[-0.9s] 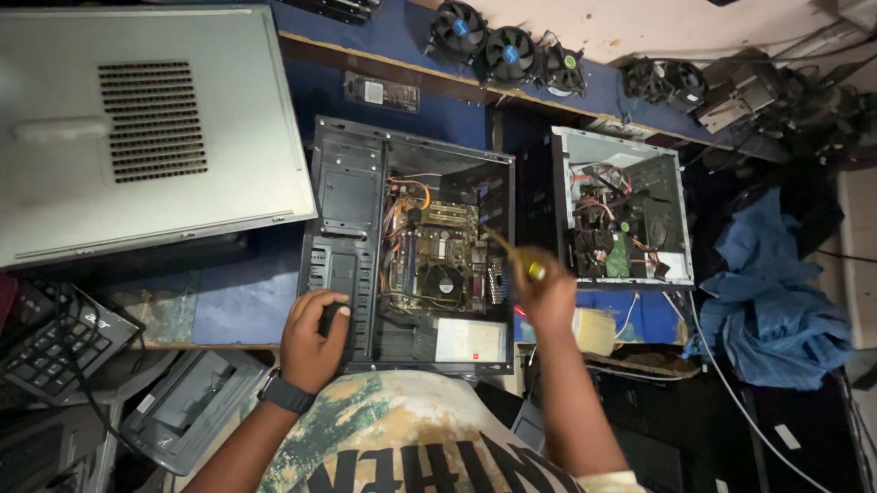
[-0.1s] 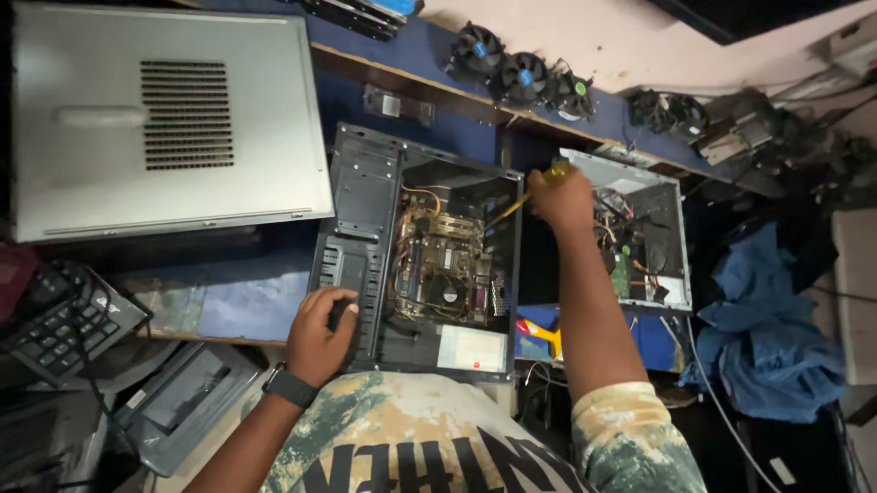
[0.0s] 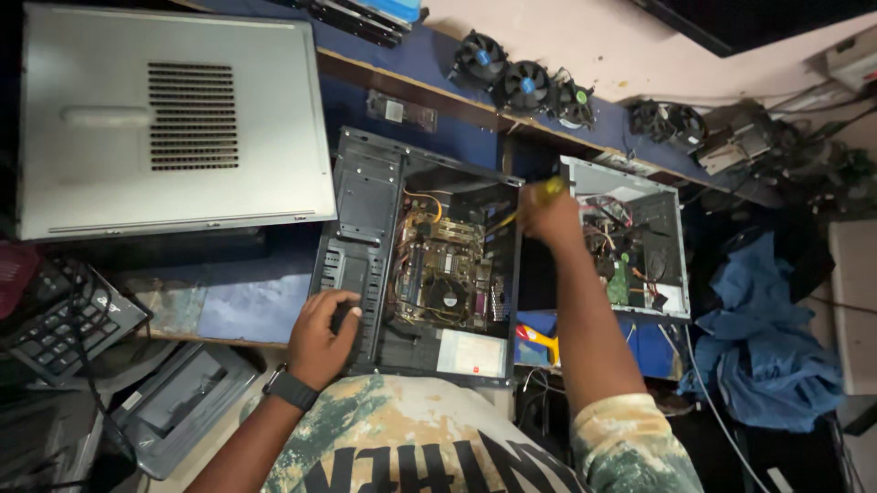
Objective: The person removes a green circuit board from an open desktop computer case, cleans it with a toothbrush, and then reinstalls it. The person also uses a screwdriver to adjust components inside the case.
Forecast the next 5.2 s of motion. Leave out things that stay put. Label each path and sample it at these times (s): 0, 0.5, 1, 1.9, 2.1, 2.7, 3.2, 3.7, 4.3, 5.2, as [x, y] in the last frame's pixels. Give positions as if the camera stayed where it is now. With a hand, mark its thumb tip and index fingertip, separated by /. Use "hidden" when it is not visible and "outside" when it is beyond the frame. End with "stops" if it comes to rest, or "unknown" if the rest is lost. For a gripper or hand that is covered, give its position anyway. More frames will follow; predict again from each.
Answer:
yellow-handled screwdriver: [526, 205] [486, 325] [452, 311] [465, 338] [468, 342] [475, 331] [519, 326] [507, 316] [547, 253] [523, 240]
left hand: [356, 312]/[354, 298] [433, 321]/[433, 285] [467, 286]/[453, 294] [467, 309]/[460, 298] [463, 316]/[459, 301] [459, 313]/[463, 300] [468, 307]/[471, 290] [467, 302]/[470, 282] [363, 311]/[362, 297] [368, 312]/[365, 298]
right hand: [525, 187]/[532, 204] [467, 317]/[471, 305] [428, 355]/[441, 336] [418, 370]/[428, 343] [411, 371]/[422, 346] [428, 391]/[433, 349] [502, 332]/[511, 299] [491, 322]/[497, 304] [546, 253]/[552, 247] [517, 239]/[521, 236]

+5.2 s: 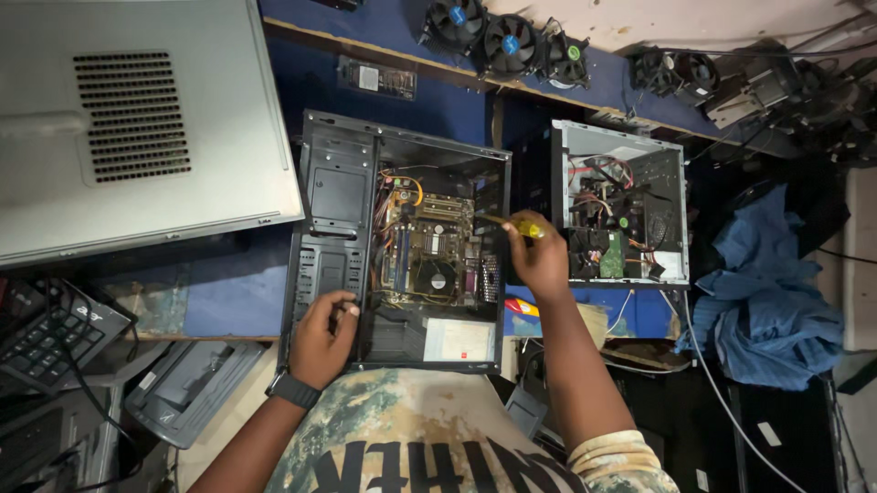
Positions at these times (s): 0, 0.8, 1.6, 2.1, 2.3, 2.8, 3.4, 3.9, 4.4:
yellow-handled screwdriver: [515, 226] [514, 227] [511, 249] [487, 288] [480, 291] [474, 301] [505, 276] [521, 194] [523, 193]
left hand: [354, 310]/[350, 295] [354, 310]/[350, 295] [353, 309]/[349, 296] [352, 311]/[349, 296] [352, 311]/[351, 297] [394, 301]/[393, 282] [478, 262]/[479, 256] [486, 215]/[485, 214] [506, 211]/[494, 210]
right hand: [508, 225]/[513, 221] [512, 226]/[517, 220] [508, 250]/[507, 248] [479, 298]/[487, 284] [470, 300]/[478, 291] [465, 305]/[467, 298] [489, 270]/[500, 259] [520, 194]/[520, 174] [514, 188]/[534, 180]

